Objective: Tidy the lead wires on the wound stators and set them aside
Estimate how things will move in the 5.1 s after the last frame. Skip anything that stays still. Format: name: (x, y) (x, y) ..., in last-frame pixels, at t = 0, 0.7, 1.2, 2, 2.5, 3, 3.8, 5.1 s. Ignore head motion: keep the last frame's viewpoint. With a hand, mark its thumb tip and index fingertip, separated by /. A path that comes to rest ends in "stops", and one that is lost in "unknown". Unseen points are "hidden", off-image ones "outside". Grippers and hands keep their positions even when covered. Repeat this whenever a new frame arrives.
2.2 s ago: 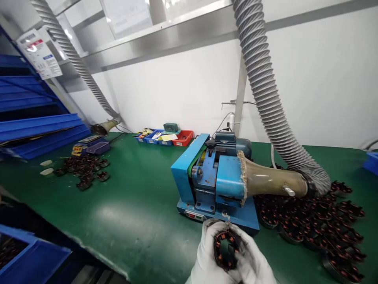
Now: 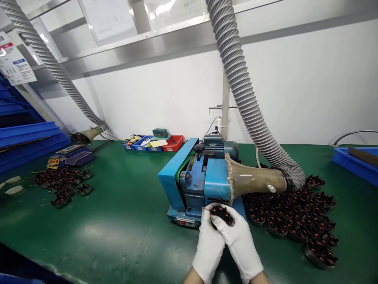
black stator with copper windings: (221, 215) (221, 261) (221, 263) (229, 279) (218, 236) (218, 215) (216, 222) hidden
left hand: (221, 217)/(218, 204) (233, 283)/(222, 236) (217, 235)/(223, 244) outside/(233, 255) (222, 244)/(215, 220) (223, 217)/(217, 206) (220, 224)/(215, 210) (102, 243)/(96, 239)
right hand: (213, 213)/(213, 205) (232, 250)/(233, 252) (229, 275)/(230, 261) (241, 237)/(233, 231) (216, 237)/(221, 215) (215, 210)/(215, 205) (212, 218)/(214, 209) unknown

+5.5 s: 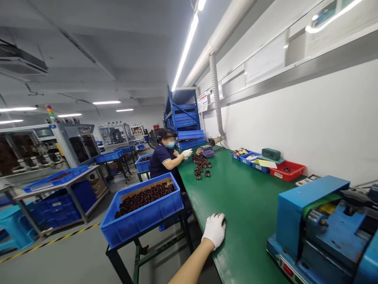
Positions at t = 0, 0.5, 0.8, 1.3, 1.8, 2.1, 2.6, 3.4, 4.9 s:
left hand: (228, 223)/(226, 215) (232, 226)/(230, 218) (231, 222)/(230, 216) (243, 231)/(241, 226) outside outside outside outside outside

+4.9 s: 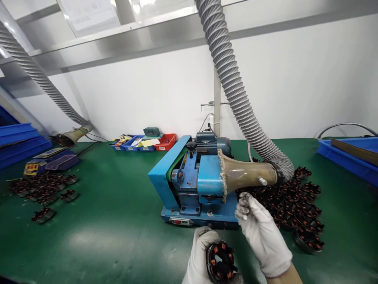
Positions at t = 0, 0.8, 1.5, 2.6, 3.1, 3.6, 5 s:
black stator with copper windings: (220, 263) (216, 218) (216, 265) (217, 263) (229, 277) (212, 221) (211, 241)
left hand: (230, 276)/(220, 235) (217, 221)/(213, 209) unknown
right hand: (243, 202)/(239, 201) (207, 224)/(209, 211) (229, 251)/(231, 260) (225, 256)/(223, 240) (225, 236)/(224, 235) (206, 222)/(211, 207) (206, 240)/(211, 223)

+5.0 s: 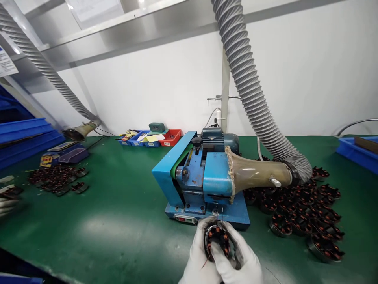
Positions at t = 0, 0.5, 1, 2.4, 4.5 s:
black stator with copper windings: (217, 241) (162, 216) (93, 184) stops
black stator with copper windings: (281, 226) (281, 226) outside (240, 282) (233, 274)
right hand: (212, 240)/(218, 223) (281, 234)/(283, 223) outside/(254, 278) (275, 221)/(269, 216) (261, 213)/(256, 210)

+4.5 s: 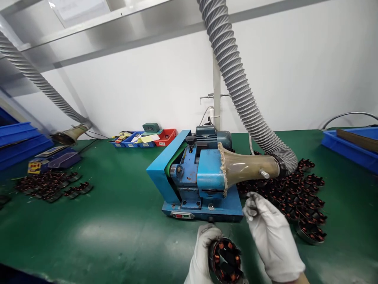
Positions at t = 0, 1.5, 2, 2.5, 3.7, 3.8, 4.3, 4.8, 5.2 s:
black stator with copper windings: (225, 261) (203, 257) (196, 269) hidden (201, 214) (202, 215) (206, 208) (206, 200) (197, 233)
left hand: (232, 277)/(219, 232) (230, 266)/(215, 234) (204, 264)/(210, 236) unknown

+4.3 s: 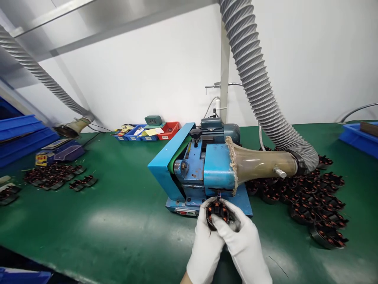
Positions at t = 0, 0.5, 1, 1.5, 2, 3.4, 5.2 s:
black stator with copper windings: (218, 215) (218, 204) (210, 253) (127, 227) (85, 186) stops
black stator with copper windings: (270, 196) (270, 196) (270, 196) (269, 219) (267, 251) (222, 207) (223, 265)
left hand: (225, 218)/(214, 200) (228, 210)/(218, 195) (222, 250)/(212, 219) (140, 224)/(121, 222) (235, 274)/(234, 246) (226, 211)/(213, 198) outside/(223, 238)
right hand: (213, 215)/(217, 201) (214, 202)/(216, 196) (209, 247)/(216, 225) (271, 210)/(269, 200) (268, 257)/(266, 254) (212, 206)/(217, 202) (260, 238)/(263, 269)

